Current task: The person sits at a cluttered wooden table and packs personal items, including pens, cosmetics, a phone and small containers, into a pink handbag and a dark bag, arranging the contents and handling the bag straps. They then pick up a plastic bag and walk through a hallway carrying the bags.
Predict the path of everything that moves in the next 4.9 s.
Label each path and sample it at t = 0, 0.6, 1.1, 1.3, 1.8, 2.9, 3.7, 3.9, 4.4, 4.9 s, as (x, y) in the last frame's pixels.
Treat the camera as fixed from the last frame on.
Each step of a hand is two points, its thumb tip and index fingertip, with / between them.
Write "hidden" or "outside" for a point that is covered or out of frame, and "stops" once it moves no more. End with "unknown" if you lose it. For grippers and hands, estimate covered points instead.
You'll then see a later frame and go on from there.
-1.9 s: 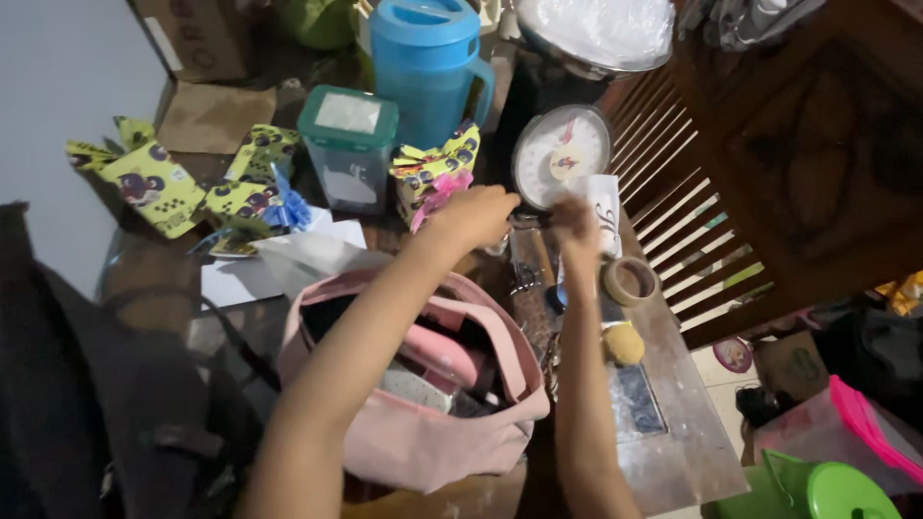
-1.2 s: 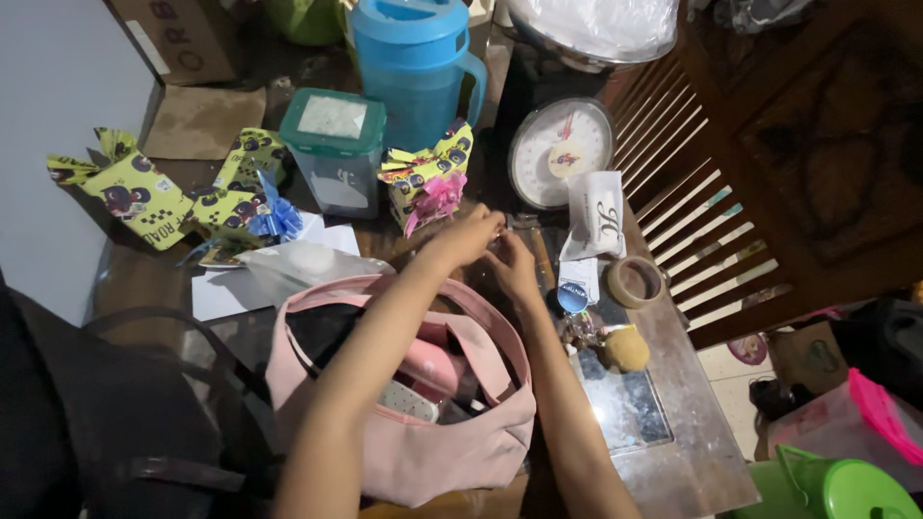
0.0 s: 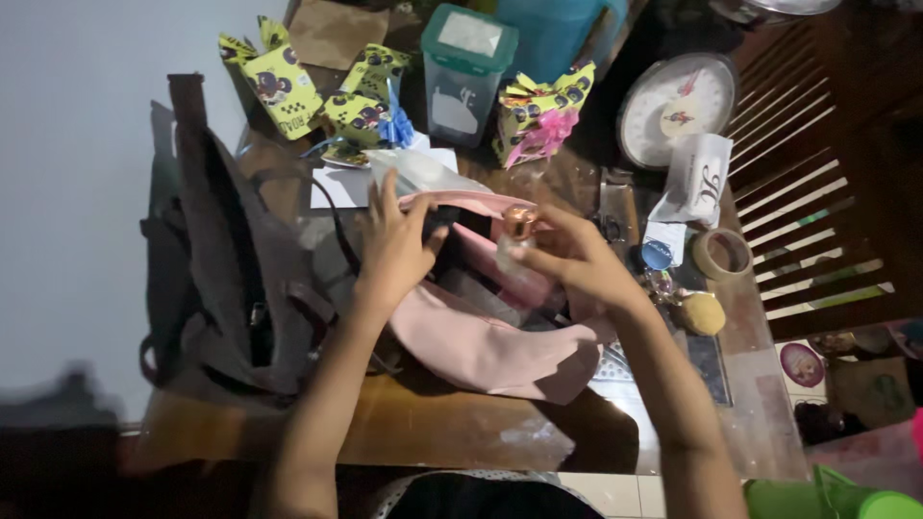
pink handbag: (490, 306) (482, 296) (482, 284) (505, 281) (513, 288) (506, 307) (517, 293) (502, 302) (496, 312) (505, 285)
black-handled scissors: (609, 216) (609, 216) (609, 216) (609, 216) (609, 216) (604, 211) (616, 217) (558, 240) (530, 309) hidden
left hand: (440, 233)/(427, 195) (421, 240)/(419, 219) (398, 208)/(423, 189) (413, 199)/(442, 169) (434, 202)/(458, 181) (570, 255)/(561, 237) (481, 210)/(469, 175) (463, 238)/(458, 202) (432, 276)/(447, 216) (431, 253)/(448, 175)
right hand: (518, 252)/(510, 221) (458, 292)/(460, 260) (583, 378)/(570, 347) (636, 368)/(646, 353) (632, 327)/(642, 334) (589, 232)/(619, 221) (584, 246)/(592, 226) (542, 267)/(562, 245) (528, 337)/(523, 307) (548, 343)/(567, 286)

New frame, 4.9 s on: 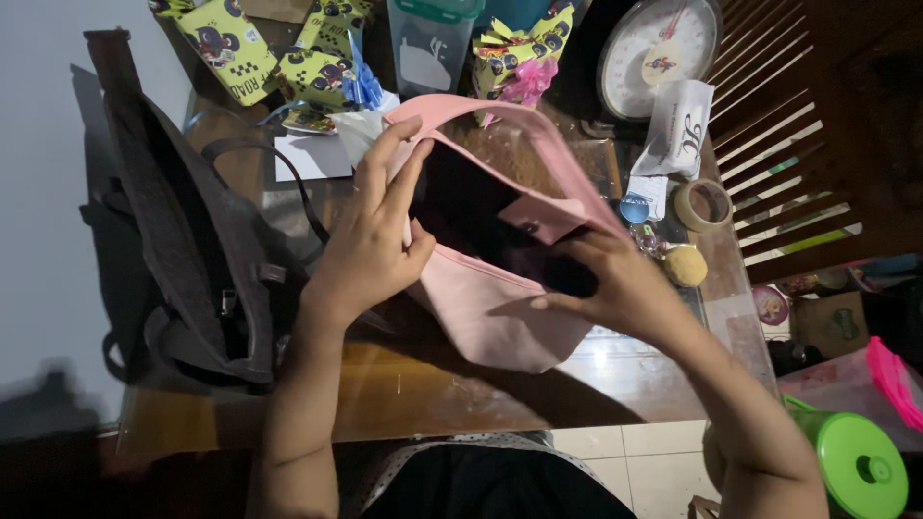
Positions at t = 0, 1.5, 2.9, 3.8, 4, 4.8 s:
pink handbag: (493, 252) (485, 262) (501, 273) (506, 282) (501, 285) (526, 267)
left hand: (415, 226)/(428, 138) (473, 284)/(483, 277) (486, 284)/(496, 275) (429, 184)/(400, 162) (436, 219)/(418, 227) (429, 164)/(415, 136)
right hand: (542, 310)/(558, 249) (528, 221)/(533, 205) (522, 268)/(521, 248) (605, 262)/(612, 274) (608, 316)/(598, 319) (645, 281)/(662, 253)

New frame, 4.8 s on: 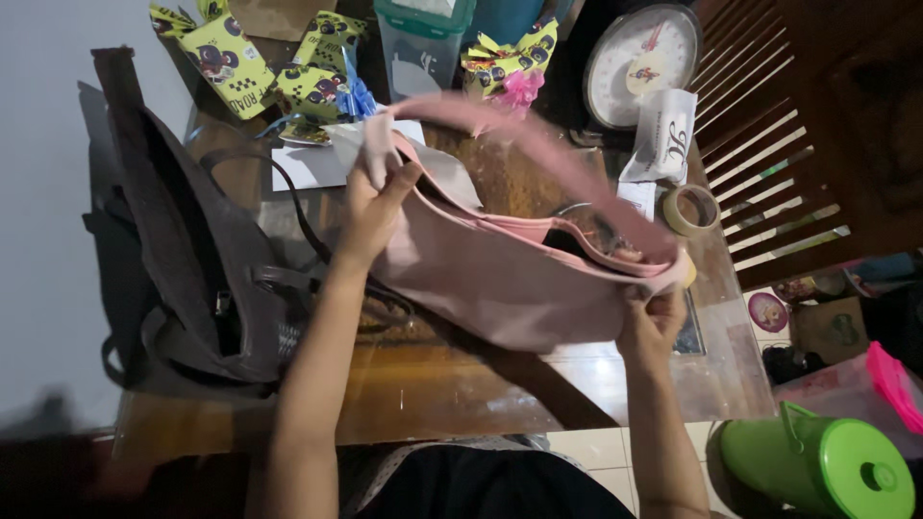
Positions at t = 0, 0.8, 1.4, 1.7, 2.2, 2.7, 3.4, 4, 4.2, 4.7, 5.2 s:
pink handbag: (512, 267) (508, 278) (499, 295) (500, 298) (498, 303) (491, 301) stops
translucent plastic zip pouch: (425, 166) (425, 166) (425, 166) (425, 166) (382, 162) (406, 151) (392, 136) (382, 145) (385, 151) (378, 153) (405, 166)
left hand: (417, 169)/(405, 142) (399, 184)/(381, 172) (404, 232)/(368, 208) (407, 201)/(402, 182) (449, 240)/(444, 241) (439, 205)/(423, 215) (401, 187)/(401, 171) (371, 172)/(368, 156) (348, 177)/(358, 157) (351, 167)/(355, 148) (373, 174)/(381, 168)
right hand: (632, 282)/(648, 255) (643, 242)/(652, 224) (589, 275)/(594, 270) (605, 210)/(622, 189) (437, 198)/(438, 175) (462, 146)/(462, 132) (493, 126)/(489, 120) (471, 173)/(464, 182) (457, 197)/(450, 210) (469, 168)/(454, 147) (462, 154)/(454, 144)

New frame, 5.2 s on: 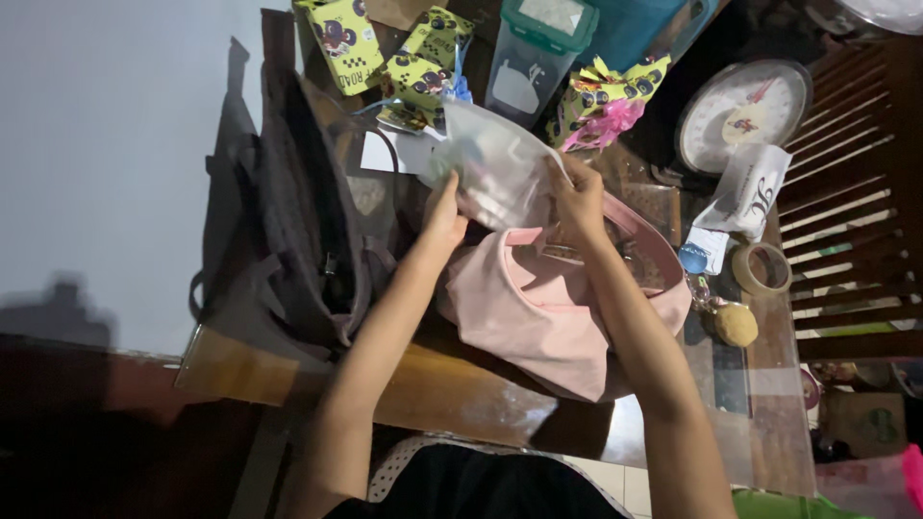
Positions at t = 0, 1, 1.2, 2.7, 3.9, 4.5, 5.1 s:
dark brown woven tote bag: (317, 216) (317, 216) (317, 216) (286, 270) (368, 230) (407, 231) (422, 226)
translucent plastic zip pouch: (493, 169) (515, 172) stops
left hand: (454, 170)/(460, 165) (347, 304)/(312, 250) (313, 331)/(257, 274) (267, 97)/(172, 33) (644, 135)/(637, 91) (638, 221)/(634, 214) (619, 248)/(632, 199)
right hand: (551, 168)/(545, 157) (420, 203)/(420, 171) (401, 213)/(399, 188) (598, 32)/(502, 34) (701, 117)/(661, 109) (655, 153)/(650, 149) (645, 185)/(648, 179)

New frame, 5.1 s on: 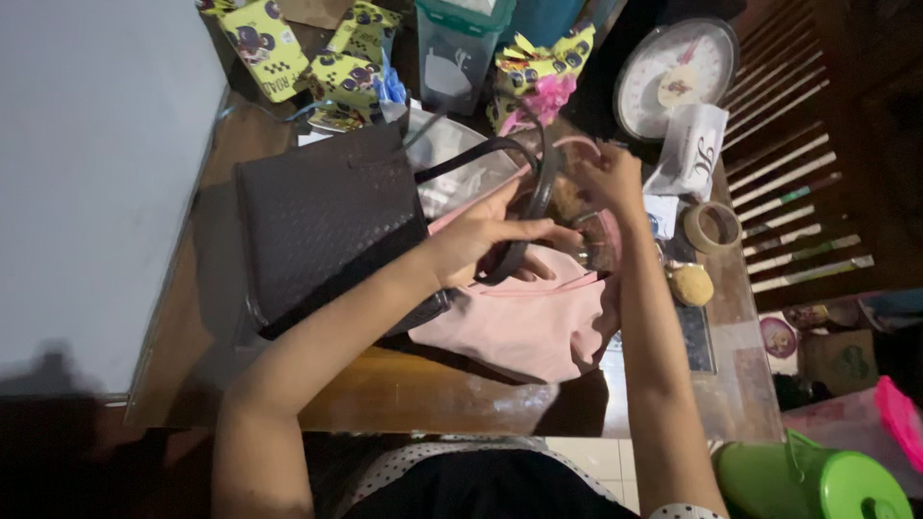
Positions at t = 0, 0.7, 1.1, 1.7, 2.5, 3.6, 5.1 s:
pink handbag: (516, 311) (519, 323) (512, 322) (515, 311) (518, 286) (544, 283) (610, 299)
dark brown woven tote bag: (335, 228) (330, 239) (321, 238) (339, 240) (341, 230) (341, 164) (477, 200)
translucent plastic zip pouch: (459, 166) (459, 166) (459, 166) (459, 166) (483, 168) (547, 125) (737, 208)
left hand: (540, 225)/(551, 175) (512, 195)/(536, 194) (470, 183)/(485, 171) (436, 144)/(433, 146) (464, 101)/(468, 111) (490, 97)/(488, 104) (632, 171)/(625, 217)
right hand: (582, 159)/(586, 152) (578, 195)/(583, 183) (527, 228)/(522, 205) (524, 164)/(520, 154) (469, 154)/(456, 138) (563, 123)/(556, 111) (748, 191)/(736, 180)

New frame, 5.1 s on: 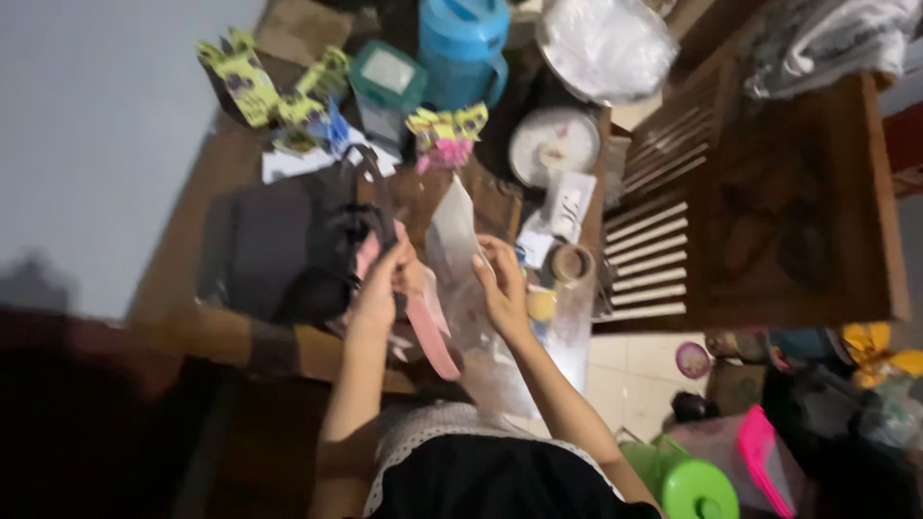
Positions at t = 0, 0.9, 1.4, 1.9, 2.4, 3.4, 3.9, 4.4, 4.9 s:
pink handbag: (404, 306) (405, 323) (392, 316) (423, 348) (548, 471) outside outside (905, 455) outside
dark brown woven tote bag: (291, 248) (308, 271) (294, 269) (322, 326) (487, 496) outside outside (896, 386) outside
translucent plastic zip pouch: (461, 267) (485, 326) (472, 319) (486, 337) (647, 484) outside outside outside outside
left hand: (405, 237)/(401, 261) (438, 270)/(438, 275) (430, 244)/(423, 269) (385, 240)/(394, 265) (532, 350)/(528, 379) outside outside outside outside
right hand: (477, 257)/(477, 249) (476, 284)/(474, 276) (473, 283)/(472, 278) (504, 290)/(501, 289) (599, 360)/(591, 361) outside outside outside outside

